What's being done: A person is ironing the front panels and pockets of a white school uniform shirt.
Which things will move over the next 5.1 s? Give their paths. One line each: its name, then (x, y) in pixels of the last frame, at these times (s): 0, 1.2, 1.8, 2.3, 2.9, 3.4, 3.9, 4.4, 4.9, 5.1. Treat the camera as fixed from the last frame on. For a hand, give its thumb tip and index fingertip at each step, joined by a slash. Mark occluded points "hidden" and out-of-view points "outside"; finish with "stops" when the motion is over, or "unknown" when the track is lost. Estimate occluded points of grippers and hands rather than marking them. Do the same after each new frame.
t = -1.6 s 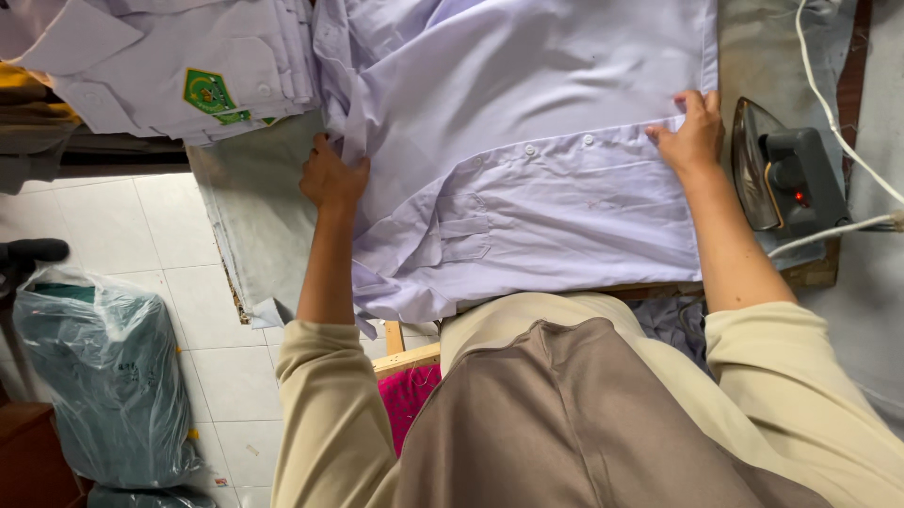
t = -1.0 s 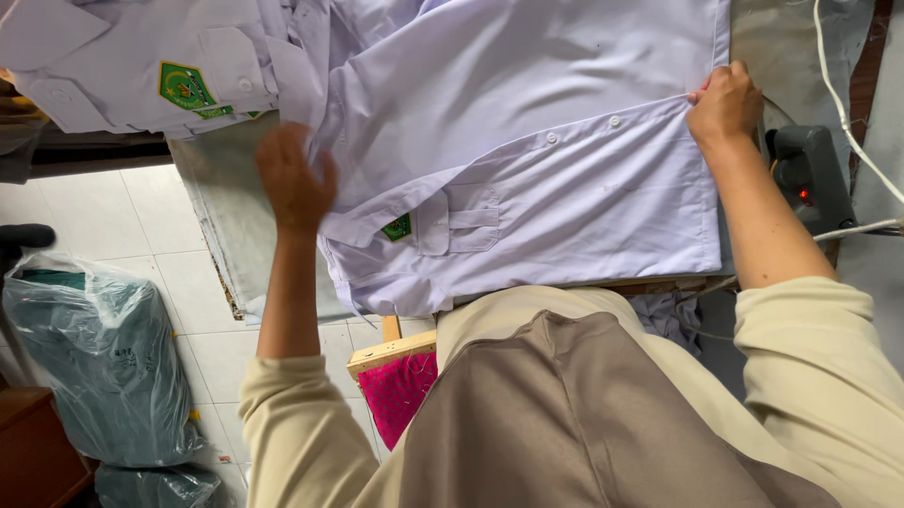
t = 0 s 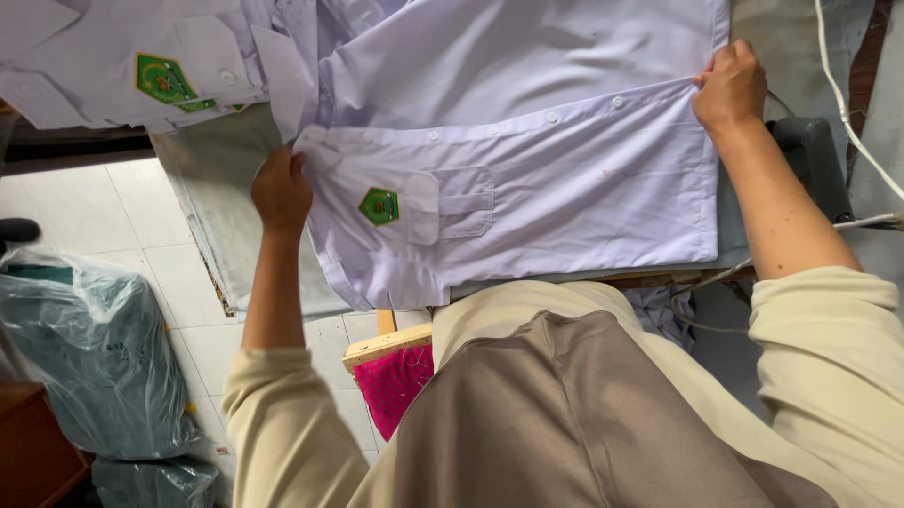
white uniform shirt with green badge: (511, 113) (504, 98) (506, 96) stops
dark grey electric iron: (808, 162) (808, 162) (808, 162) (808, 162) (808, 162) (808, 162) (808, 162) (776, 153) (715, 174) (618, 203)
left hand: (296, 163)/(299, 158) (309, 149)/(298, 140) (440, 303)/(471, 255) (465, 271)/(456, 223) (457, 234)/(434, 192) (401, 174)/(387, 138) (385, 146)/(372, 115) (481, 226)/(483, 207) outside outside

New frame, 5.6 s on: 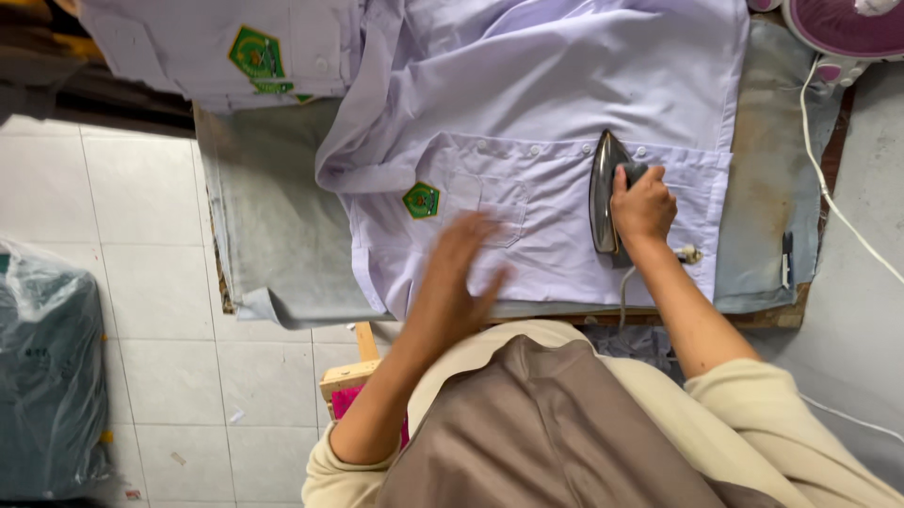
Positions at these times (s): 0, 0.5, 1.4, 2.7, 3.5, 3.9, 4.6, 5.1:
dark grey electric iron: (619, 198) (605, 236) (642, 225) (724, 198) (630, 229) (611, 192) (566, 240) (557, 199)
left hand: (507, 292)/(500, 241) (430, 246)/(417, 171) stops
right hand: (622, 179)/(650, 186) (605, 218)/(634, 231) (644, 210)/(678, 222) (708, 185)/(754, 193) (619, 217)/(655, 222) (608, 169)/(645, 178) (558, 226)/(590, 239) (550, 177)/(582, 188)

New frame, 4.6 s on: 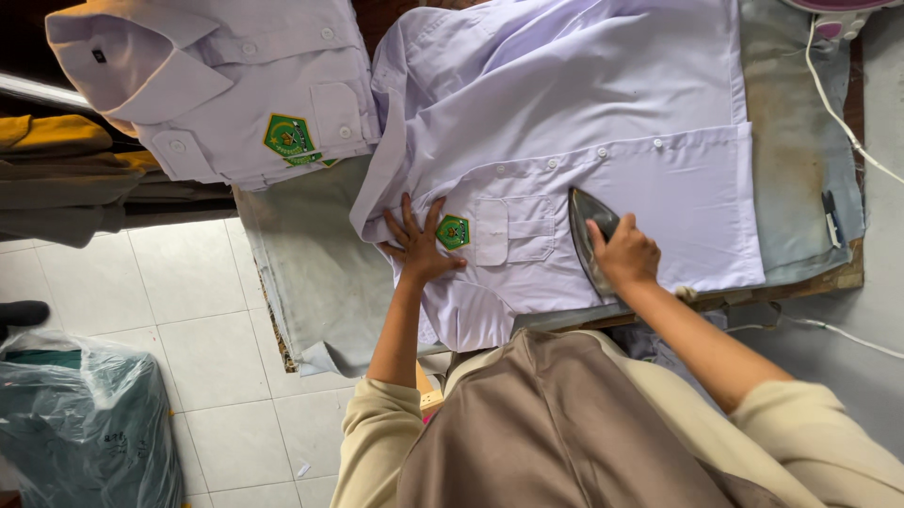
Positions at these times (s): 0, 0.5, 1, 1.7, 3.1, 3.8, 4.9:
dark grey electric iron: (599, 243) (581, 205) (580, 182) (580, 212) (727, 170) (734, 222) (700, 281)
right hand: (589, 232)/(624, 238) (572, 186)/(606, 190) (572, 168)/(607, 171) (571, 198)/(605, 201) (690, 189)/(728, 176) (697, 246)/(736, 235) (668, 309)/(693, 293)

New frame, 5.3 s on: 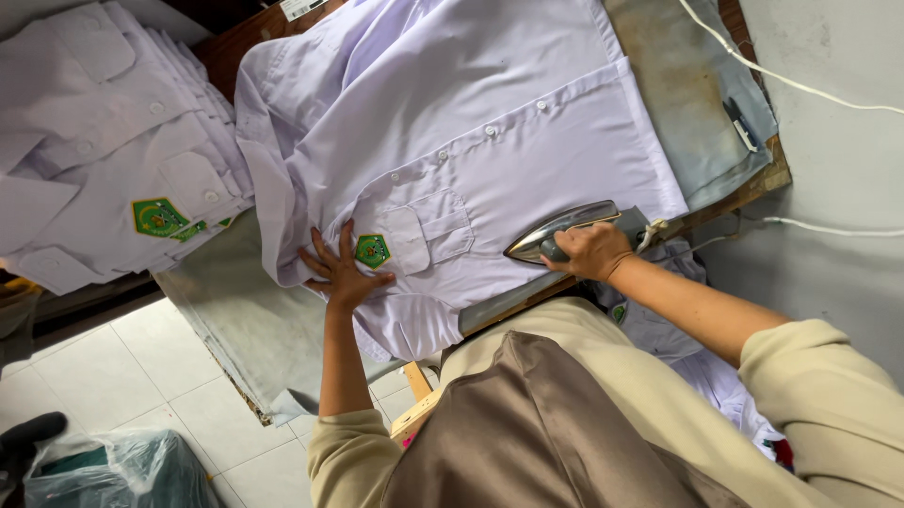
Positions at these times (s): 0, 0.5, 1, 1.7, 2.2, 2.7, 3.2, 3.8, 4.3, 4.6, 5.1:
dark grey electric iron: (573, 237) (655, 177) (658, 144) (555, 170) (446, 208) (441, 218) (443, 216) (440, 217) (471, 250) (411, 255) (387, 224)
left hand: (398, 287)/(349, 229) (399, 287)/(350, 230) (403, 285)/(352, 228) (389, 285)/(348, 229) (306, 230)/(298, 235) (299, 235)/(303, 227) (301, 233)/(306, 225) (300, 232)/(304, 224) (301, 232)/(303, 222) (301, 233)/(304, 223) (311, 223)/(311, 216)
right hand: (547, 266)/(570, 253) (625, 196)/(669, 184) (627, 181)/(664, 159) (533, 175)/(571, 164) (433, 200)/(462, 192) (432, 207)/(463, 205) (433, 206)/(465, 204) (431, 205)/(463, 205) (463, 243)/(497, 241) (400, 246)/(434, 246) (371, 214)/(404, 204)

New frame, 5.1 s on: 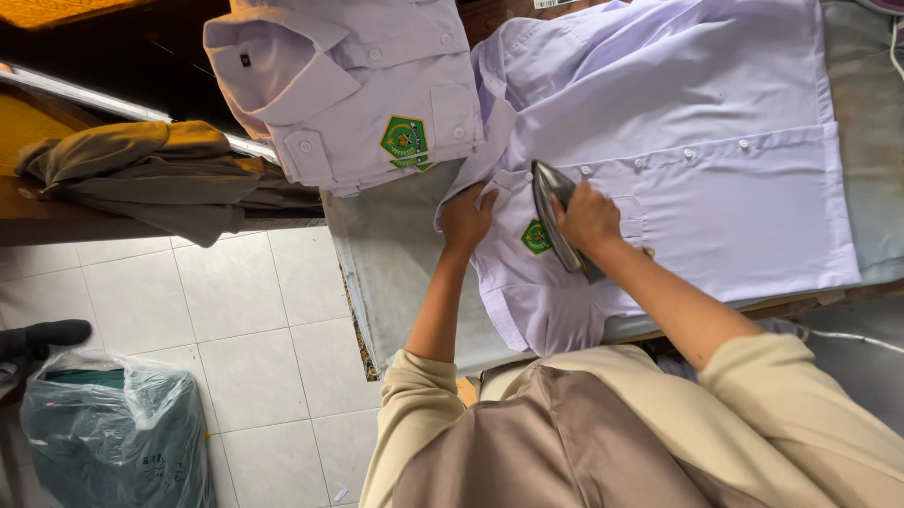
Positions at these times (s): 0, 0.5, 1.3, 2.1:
white uniform shirt with green badge: (653, 144) (652, 144) (648, 145) (635, 151)
dark grey electric iron: (562, 217) (562, 210) (555, 241) (543, 242)
left hand: (497, 195)/(491, 190) (492, 195)/(486, 190) (441, 192)/(438, 186) (449, 196)/(441, 202)
right hand: (553, 203)/(583, 203) (554, 196)/(584, 196) (543, 239)/(573, 238) (524, 240)/(551, 231)

